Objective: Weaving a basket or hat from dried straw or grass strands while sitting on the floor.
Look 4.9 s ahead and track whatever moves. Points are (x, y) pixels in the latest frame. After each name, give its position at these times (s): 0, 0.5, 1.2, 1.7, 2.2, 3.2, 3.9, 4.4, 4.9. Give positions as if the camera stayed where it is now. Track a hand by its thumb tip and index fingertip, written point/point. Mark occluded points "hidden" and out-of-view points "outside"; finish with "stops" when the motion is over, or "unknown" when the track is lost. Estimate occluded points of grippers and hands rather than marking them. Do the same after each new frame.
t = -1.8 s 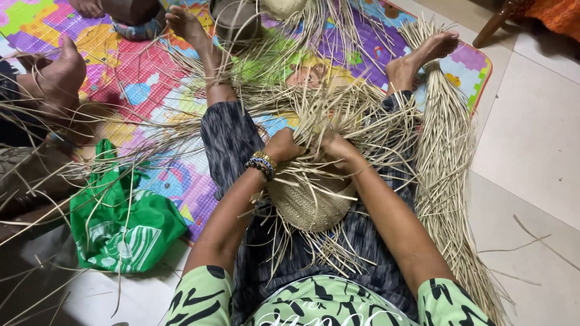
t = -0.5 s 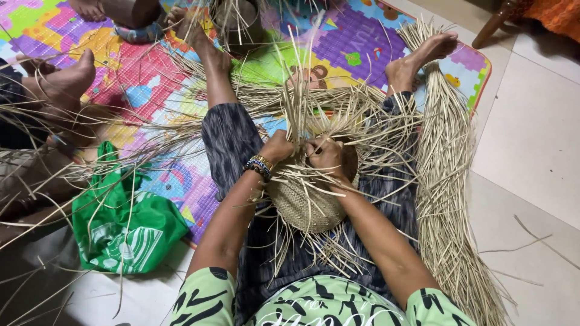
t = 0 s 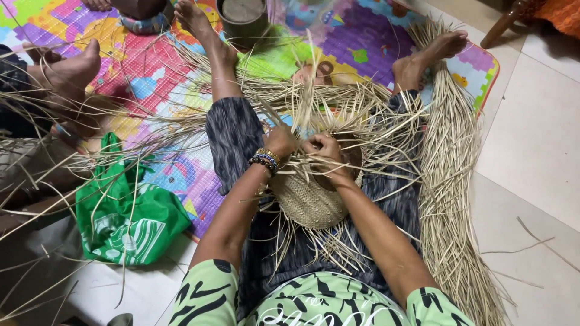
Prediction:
left hand: (300, 144)/(291, 138) (299, 142)/(284, 142) (279, 141)/(283, 157) (290, 158)/(284, 162) (299, 152)/(280, 154) (265, 167)/(263, 172) (268, 162)/(269, 168) stops
right hand: (302, 145)/(304, 144) (290, 146)/(281, 148) (285, 207)/(292, 213) (312, 167)/(313, 170) (317, 152)/(317, 152) (266, 152)/(268, 163) (312, 160)/(311, 160) (345, 131)/(334, 127) (282, 174)/(277, 158)

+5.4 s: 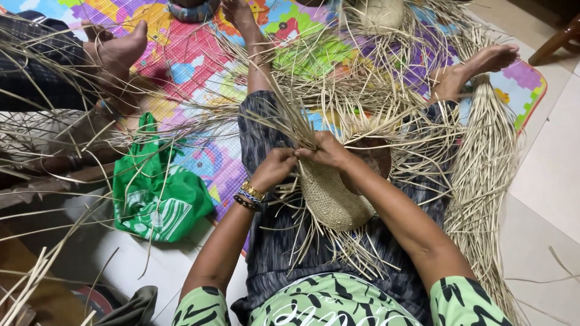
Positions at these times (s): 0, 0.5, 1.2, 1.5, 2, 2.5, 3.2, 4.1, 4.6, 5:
left hand: (299, 162)/(303, 166) (303, 158)/(299, 163) (303, 157)/(300, 165) (309, 152)/(310, 157) (307, 154)/(303, 159) (306, 153)/(299, 161) (318, 150)/(316, 154) (305, 146)/(309, 151) (320, 148)/(316, 150) (323, 148)/(320, 149)
right hand: (296, 154)/(305, 154) (300, 148)/(300, 155) (310, 158)/(306, 155) (315, 151)/(301, 144) (310, 164)/(310, 162) (313, 157)/(310, 156) (313, 153)/(312, 149) (325, 163)/(322, 161) (320, 156)/(326, 152) (324, 144)/(324, 139)

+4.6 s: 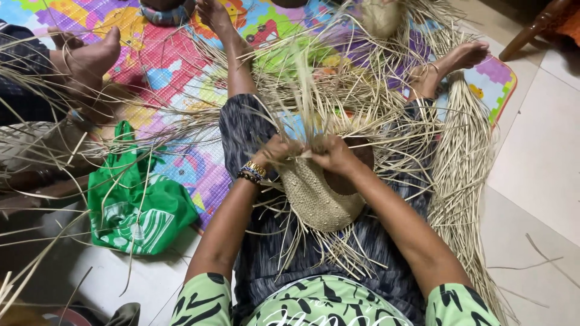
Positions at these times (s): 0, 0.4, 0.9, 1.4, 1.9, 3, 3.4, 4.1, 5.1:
left hand: (304, 150)/(300, 152) (307, 150)/(305, 151) (309, 146)/(297, 152) (293, 123)/(290, 131) (309, 139)/(305, 144) (308, 150)/(302, 150) (316, 145)/(306, 148) (308, 143)/(302, 147) (321, 147)/(309, 141)
right hand: (304, 158)/(310, 154) (308, 146)/(307, 141) (308, 155)/(308, 149) (314, 162)/(313, 158) (312, 159)/(315, 154) (311, 152)/(310, 147) (314, 155)/(310, 138) (313, 157)/(315, 154) (318, 138)/(323, 137)

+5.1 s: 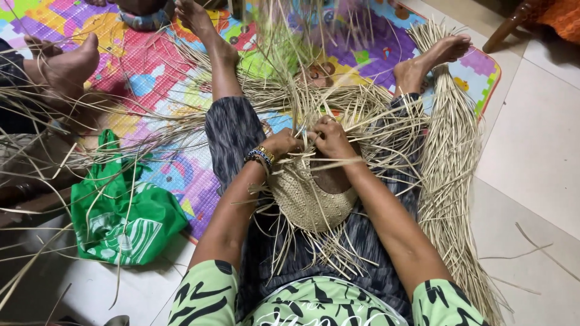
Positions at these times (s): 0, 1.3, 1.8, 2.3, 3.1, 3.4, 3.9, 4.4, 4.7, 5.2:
left hand: (311, 145)/(299, 140) (310, 145)/(298, 142) (313, 147)/(301, 143) (314, 148)/(302, 146) (312, 148)/(305, 146) (314, 146)/(309, 143) (304, 145)/(291, 145) (299, 128)/(273, 135) (279, 143)/(277, 155) (277, 147)/(278, 164)
right hand: (308, 136)/(312, 135) (316, 114)/(317, 116) (321, 154)/(325, 152) (324, 126)/(324, 123) (369, 153)/(375, 154) (319, 143)/(321, 142) (317, 138)/(310, 140) (286, 188)/(286, 207) (284, 202)/(287, 213) (297, 196)/(297, 212)

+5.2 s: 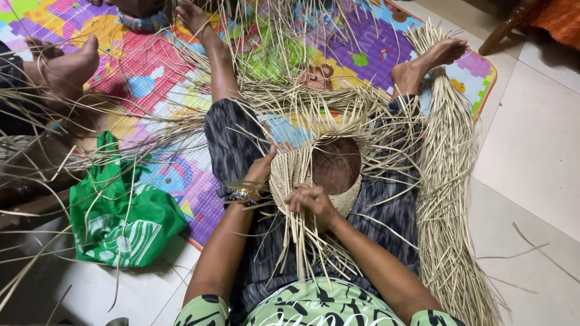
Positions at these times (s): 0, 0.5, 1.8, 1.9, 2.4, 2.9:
left hand: (277, 148)/(277, 164) (291, 158)/(288, 159) (266, 167)/(261, 174) (267, 166)/(263, 173) (266, 161)/(266, 165) (267, 160)/(265, 162)
right hand: (297, 196)/(297, 212) (311, 164)/(308, 153) (280, 174)/(267, 167) (309, 158)/(293, 146) (285, 167)/(274, 159) (277, 160)/(282, 158)

